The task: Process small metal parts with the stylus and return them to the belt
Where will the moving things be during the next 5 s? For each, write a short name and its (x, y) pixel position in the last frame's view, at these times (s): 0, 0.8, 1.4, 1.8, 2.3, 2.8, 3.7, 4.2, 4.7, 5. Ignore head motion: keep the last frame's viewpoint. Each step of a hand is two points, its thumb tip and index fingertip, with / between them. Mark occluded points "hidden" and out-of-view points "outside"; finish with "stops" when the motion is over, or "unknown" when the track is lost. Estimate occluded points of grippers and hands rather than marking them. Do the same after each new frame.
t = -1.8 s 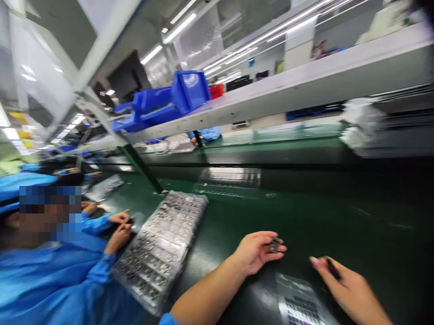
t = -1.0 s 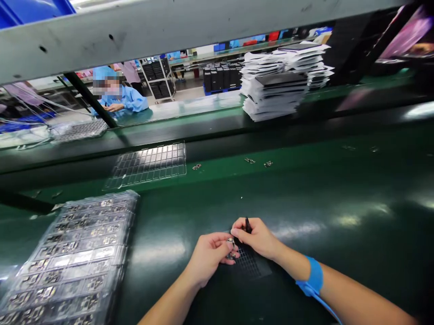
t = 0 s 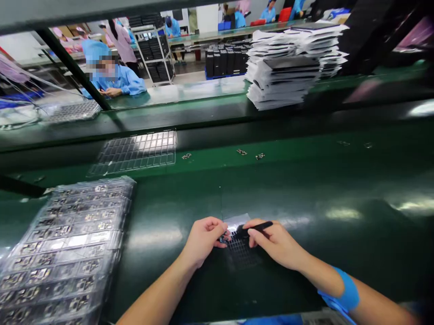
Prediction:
black stylus tool: (255, 228) (252, 226) (251, 226) (261, 223) (262, 228) (258, 229) (264, 223) (261, 224) stops
small metal part: (223, 237) (224, 236) (224, 239) (223, 239) (229, 244) (228, 243) (228, 241) (229, 243) stops
left hand: (229, 223)/(226, 229) (228, 225)/(229, 232) (227, 225)/(228, 232) (228, 222)/(229, 235) (234, 225)/(234, 240) (233, 223)/(234, 237) (231, 223)/(234, 235) (234, 224)/(236, 237) (235, 226)/(233, 241) (235, 225)/(234, 241)
right hand: (248, 228)/(246, 239) (242, 230)/(240, 231) (241, 230)/(239, 231) (247, 230)/(246, 229) (245, 233)/(244, 234) (245, 235)/(245, 235) (249, 227)/(248, 227) (247, 228)/(248, 230) stops

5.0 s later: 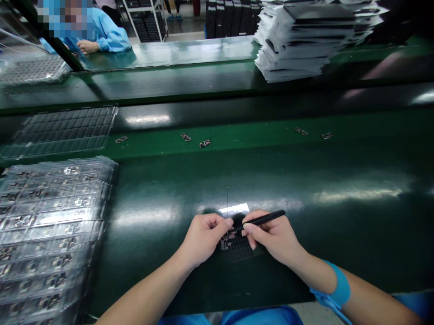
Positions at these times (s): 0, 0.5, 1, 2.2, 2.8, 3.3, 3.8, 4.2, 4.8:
black stylus tool: (260, 220) (261, 221) (263, 223) (263, 224) (256, 221) (253, 225) (257, 220) (267, 214) (266, 214)
small metal part: (226, 241) (227, 241) (232, 238) (236, 236) (241, 232) hidden hidden (218, 203) (179, 134)
small metal part: (205, 144) (205, 144) (205, 144) (205, 144) (205, 144) (205, 144) (205, 144) (205, 144) (222, 178)
left hand: (232, 218)/(230, 235) (232, 218)/(229, 235) (233, 230)/(233, 232) (231, 231)/(233, 234) (237, 227)/(240, 221) (243, 244)/(245, 240) (239, 234)/(239, 228) (216, 191)/(215, 188) (155, 138)/(153, 136)
right hand: (243, 225)/(243, 226) (244, 226)/(243, 227) (245, 227)/(242, 231) (245, 228)/(242, 230) (244, 224)/(242, 231) (247, 240)/(245, 242) (244, 229)/(244, 235) (247, 211)/(246, 219) (250, 209)/(257, 225)

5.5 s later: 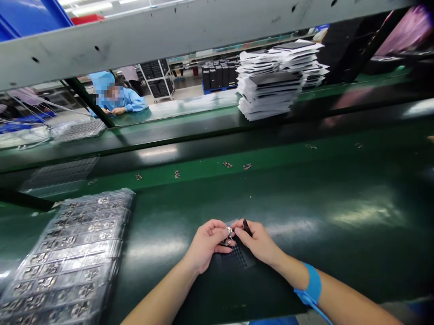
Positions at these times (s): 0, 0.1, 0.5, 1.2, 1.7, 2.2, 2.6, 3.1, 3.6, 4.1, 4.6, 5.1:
small metal part: (229, 237) (228, 237) (229, 241) (228, 247) (207, 233) (207, 231) (206, 231) (203, 232) stops
left hand: (230, 230)/(227, 228) (231, 233)/(229, 229) (235, 239)/(234, 239) (238, 244)/(237, 250) (216, 228)/(217, 233) (221, 232)/(222, 238) (221, 232)/(223, 239) (220, 231)/(222, 237) (222, 234)/(228, 239) stops
right hand: (235, 228)/(230, 233) (235, 229)/(232, 234) (234, 234)/(235, 241) (234, 238)/(236, 245) (244, 220)/(240, 232) (232, 235)/(231, 236) stops

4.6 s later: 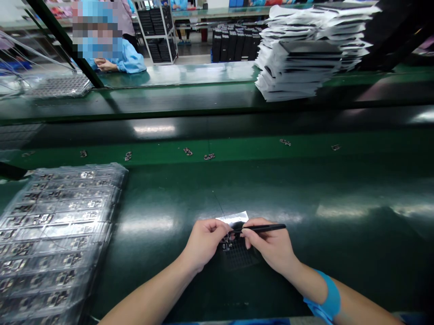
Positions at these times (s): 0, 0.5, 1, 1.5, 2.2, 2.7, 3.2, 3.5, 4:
black stylus tool: (261, 228) (260, 227) (259, 228) (259, 228) (258, 251) (252, 232) (248, 238) (268, 228) (265, 239)
right hand: (243, 229)/(242, 231) (244, 229)/(243, 232) (243, 229)/(242, 232) (243, 230)/(242, 233) (245, 243)/(239, 240) (242, 230)/(241, 236) (240, 234)/(241, 242) (256, 229)/(248, 234) (245, 237)/(243, 236)

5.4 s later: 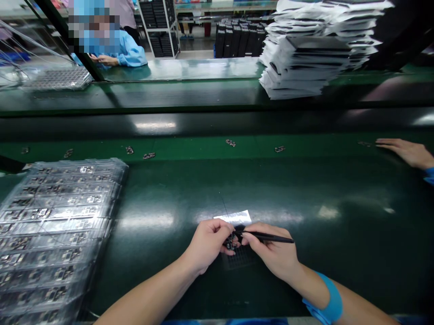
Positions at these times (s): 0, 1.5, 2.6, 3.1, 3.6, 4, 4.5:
black stylus tool: (266, 237) (269, 224) (264, 219) (263, 217) (262, 216) (263, 218) (263, 222)
small metal part: (231, 242) (257, 240) (187, 175) (166, 148) stops
small metal part: (231, 143) (231, 143) (231, 143) (208, 142) (191, 142) (233, 213) (243, 246)
left hand: (235, 226)/(236, 233) (245, 237)/(254, 234) (187, 169)/(185, 166) (203, 142)/(194, 140) (194, 138)/(190, 136) (239, 216)/(233, 202) (252, 245)/(249, 238)
right hand: (247, 234)/(243, 236) (256, 227)/(249, 233) (250, 218)/(253, 230) (249, 215)/(255, 227) (249, 214)/(253, 225) (248, 217)/(244, 221) (244, 226)/(247, 233)

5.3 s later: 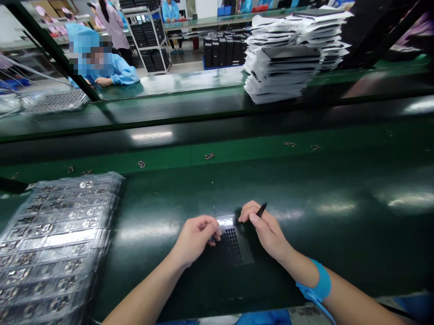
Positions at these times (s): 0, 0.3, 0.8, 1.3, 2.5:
black stylus tool: (258, 214) (245, 222) (244, 225) (247, 224) (250, 225)
left hand: (220, 224)/(221, 232) (217, 219)/(219, 227) (222, 226)/(226, 232) (221, 223)/(225, 229) (222, 229)/(230, 233)
right hand: (250, 213)/(245, 226) (236, 225)/(230, 225) (234, 228)/(232, 229) (235, 228)/(234, 231) (234, 229)/(235, 233)

